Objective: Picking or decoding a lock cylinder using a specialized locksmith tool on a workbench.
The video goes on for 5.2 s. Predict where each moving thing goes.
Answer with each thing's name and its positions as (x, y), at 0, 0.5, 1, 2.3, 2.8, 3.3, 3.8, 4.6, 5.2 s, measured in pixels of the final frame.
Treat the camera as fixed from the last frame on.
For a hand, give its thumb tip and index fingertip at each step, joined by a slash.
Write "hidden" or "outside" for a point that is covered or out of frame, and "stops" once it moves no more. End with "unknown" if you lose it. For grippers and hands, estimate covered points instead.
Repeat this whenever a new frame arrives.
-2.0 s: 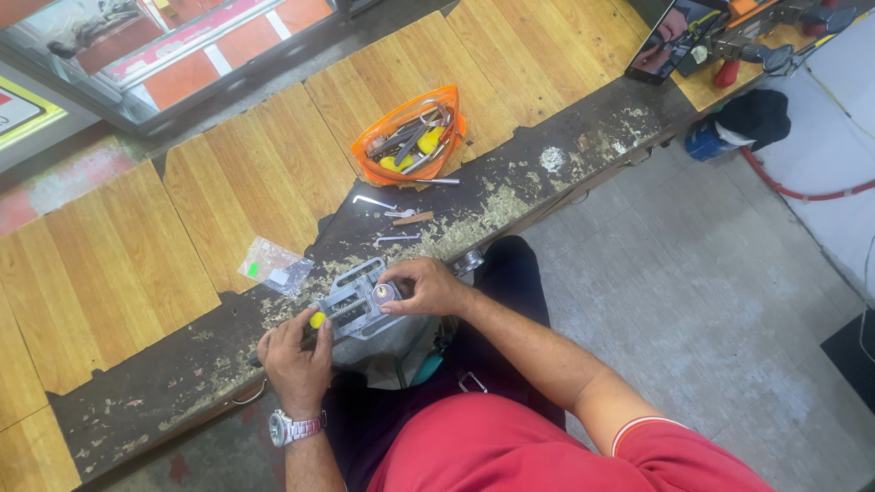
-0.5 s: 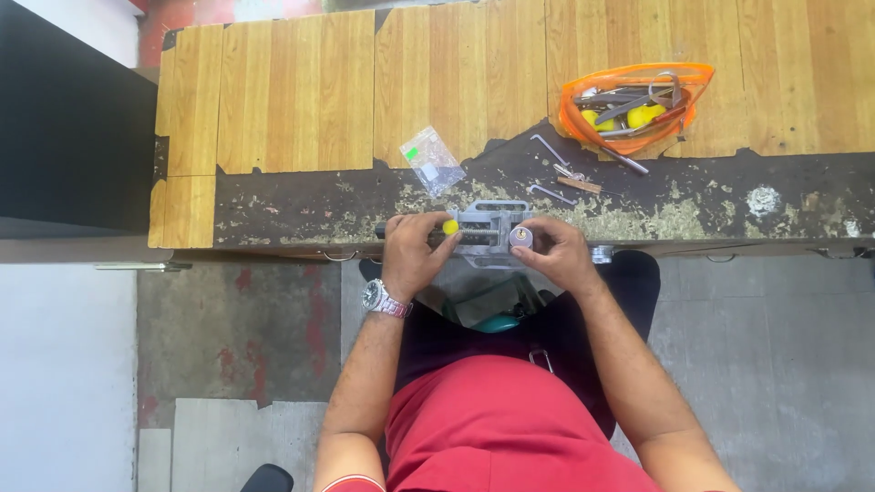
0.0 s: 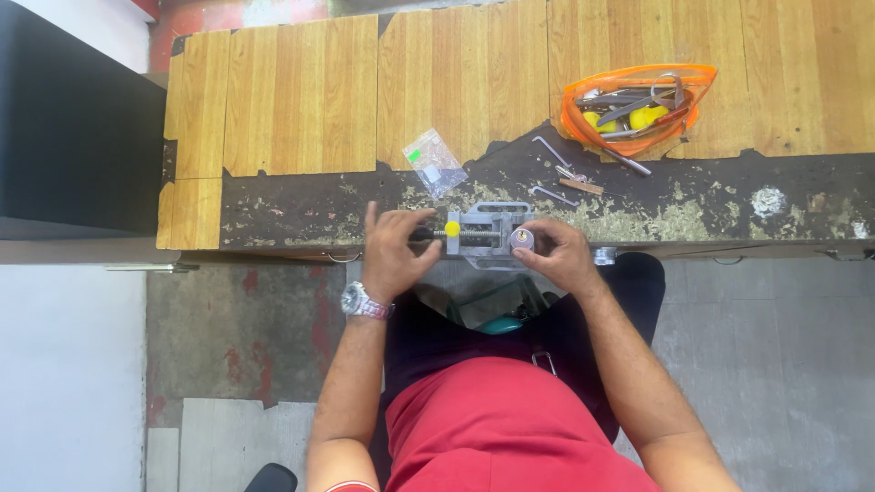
round silver lock cylinder: (522, 241) (520, 239) (520, 238) (521, 232) (518, 232) (520, 234) (522, 233) (543, 218) (584, 219)
left hand: (440, 243)/(434, 213) (413, 247)/(411, 229) (415, 242)/(412, 223) (418, 246)/(414, 224) (421, 241)/(416, 223) (427, 251)/(410, 220) (415, 230)/(414, 225) (423, 241)/(416, 215) (414, 244)/(412, 224)
right hand: (510, 250)/(519, 228) (509, 249)/(517, 226) (507, 247)/(516, 226) (515, 237)/(514, 225) (511, 238)/(514, 224) (508, 242)/(513, 227) (510, 239)/(514, 227) (552, 212)/(540, 208) (584, 214)/(574, 204)

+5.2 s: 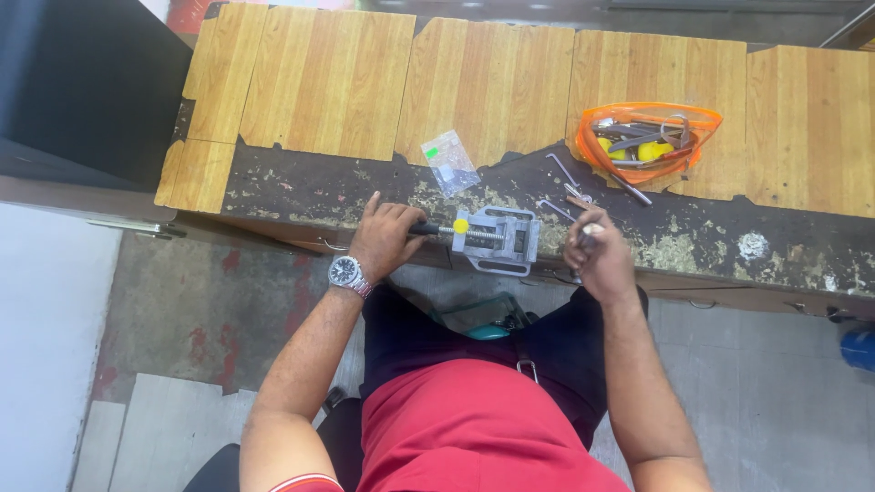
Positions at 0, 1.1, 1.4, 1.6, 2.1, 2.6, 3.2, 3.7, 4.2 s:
round silver lock cylinder: (589, 236) (538, 247) (538, 246) (536, 244) (538, 247) (541, 249) (564, 271) (559, 260) (558, 240)
left hand: (421, 239)/(423, 219) (417, 237)/(419, 218) (424, 227)/(422, 218) (430, 239)/(425, 211) (424, 235)/(424, 219) (461, 252)/(453, 186) (496, 265)/(499, 207) (496, 263)/(513, 212) (495, 264)/(510, 215)
right hand: (590, 232)/(582, 222) (518, 266)/(522, 221) (515, 264)/(522, 220) (514, 265)/(520, 220) (514, 264)/(521, 220) (513, 268)/(523, 214) (561, 275)/(554, 245) (551, 271)/(559, 243) (544, 250)/(553, 220)

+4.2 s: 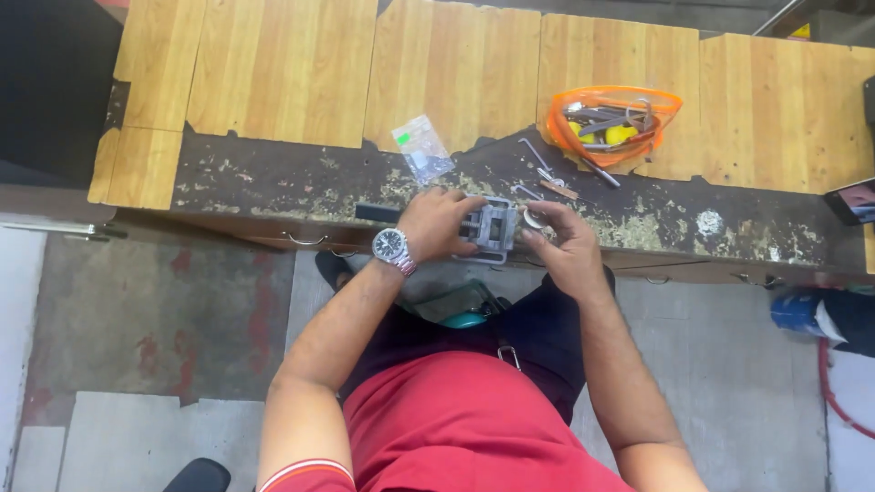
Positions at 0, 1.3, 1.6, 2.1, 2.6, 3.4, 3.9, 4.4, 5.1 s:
round silver lock cylinder: (536, 223) (501, 236) stops
left hand: (472, 250)/(485, 200) (475, 251)/(483, 201) (475, 252)/(483, 201) (475, 252)/(483, 200) (470, 251)/(469, 189) (398, 231)/(394, 208) (400, 210)/(384, 215) (388, 234)/(382, 213) (388, 226)/(387, 208)
right hand: (522, 233)/(530, 203) (499, 247)/(499, 221) (499, 248)/(502, 224) (500, 247)/(498, 222) stops

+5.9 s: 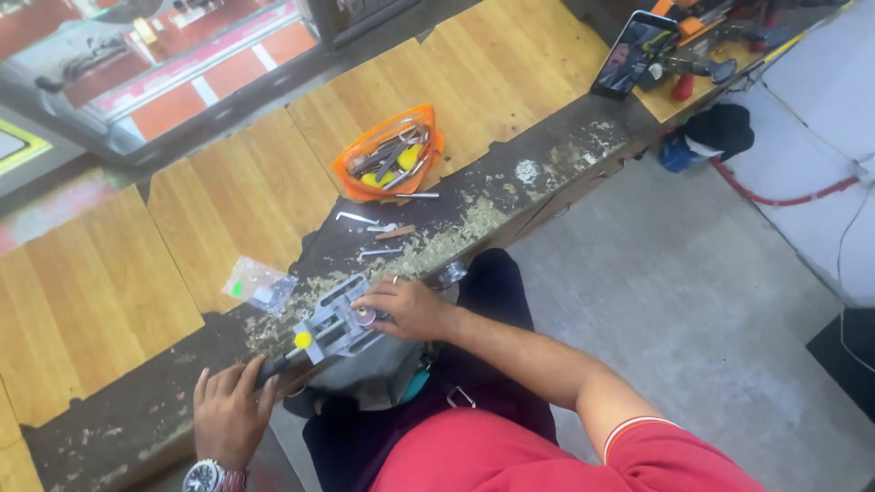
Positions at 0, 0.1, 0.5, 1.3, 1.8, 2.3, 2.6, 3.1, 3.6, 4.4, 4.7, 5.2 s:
left hand: (275, 383)/(260, 358) (275, 379)/(261, 357) (282, 376)/(264, 363) (286, 376)/(269, 361) (287, 375)/(268, 362) (332, 364)/(296, 328) (327, 366)/(295, 324) (325, 373)/(282, 326) (291, 371)/(276, 352) (283, 376)/(266, 364) (280, 378)/(265, 362) (279, 372)/(265, 351)
right hand: (365, 324)/(355, 304) (364, 323)/(356, 303) (374, 325)/(357, 305) (379, 320)/(359, 304) (382, 323)/(364, 305) (379, 329)/(362, 309) (383, 327)/(363, 309) (378, 325)/(362, 305) (378, 325)/(359, 306) (378, 326)/(359, 307) (381, 328)/(362, 307) (384, 331)/(364, 315)

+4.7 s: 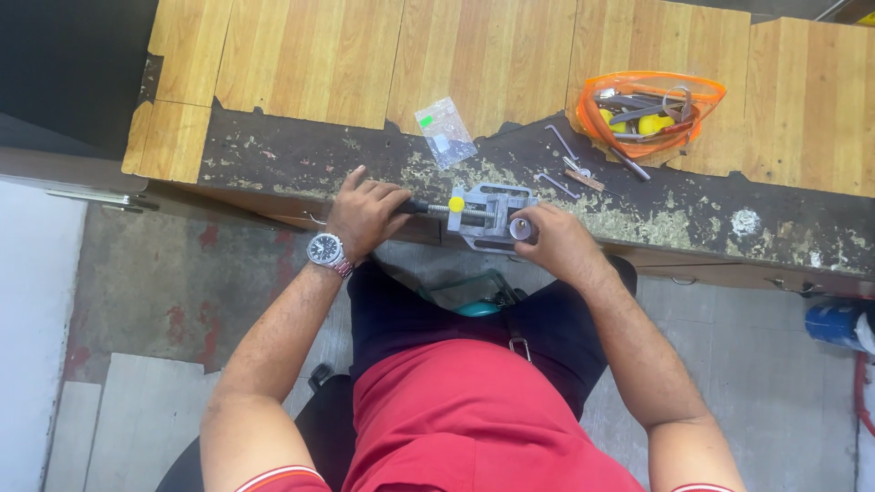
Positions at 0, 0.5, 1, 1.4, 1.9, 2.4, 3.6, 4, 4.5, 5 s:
round silver lock cylinder: (521, 228) (519, 236) (516, 242) (515, 244) (545, 221) (541, 222) (515, 225) (505, 229) (513, 237) (515, 228)
grey vise with black handle and yellow button: (484, 215) (483, 214) (483, 215) (482, 214) (481, 216) (482, 215) (481, 214) (469, 211) stops
right hand: (518, 245)/(517, 216) (515, 250)/(513, 224) (513, 252)/(513, 230) (512, 254)/(512, 231) (536, 226)/(536, 205) (534, 242)/(529, 214) (512, 237)/(522, 221) (502, 244)/(511, 218) (509, 252)/(513, 228) (506, 239)/(515, 216)

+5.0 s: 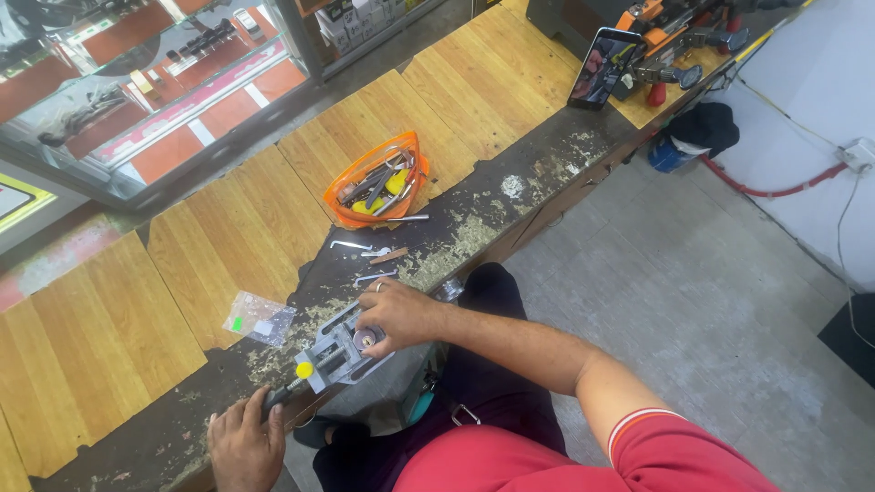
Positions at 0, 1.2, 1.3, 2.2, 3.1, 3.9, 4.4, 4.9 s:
right hand: (366, 355)/(360, 330) (370, 355)/(367, 329) (370, 354)/(360, 326) (372, 345)/(353, 338) (368, 350)/(355, 330) (382, 342)/(363, 325) stops

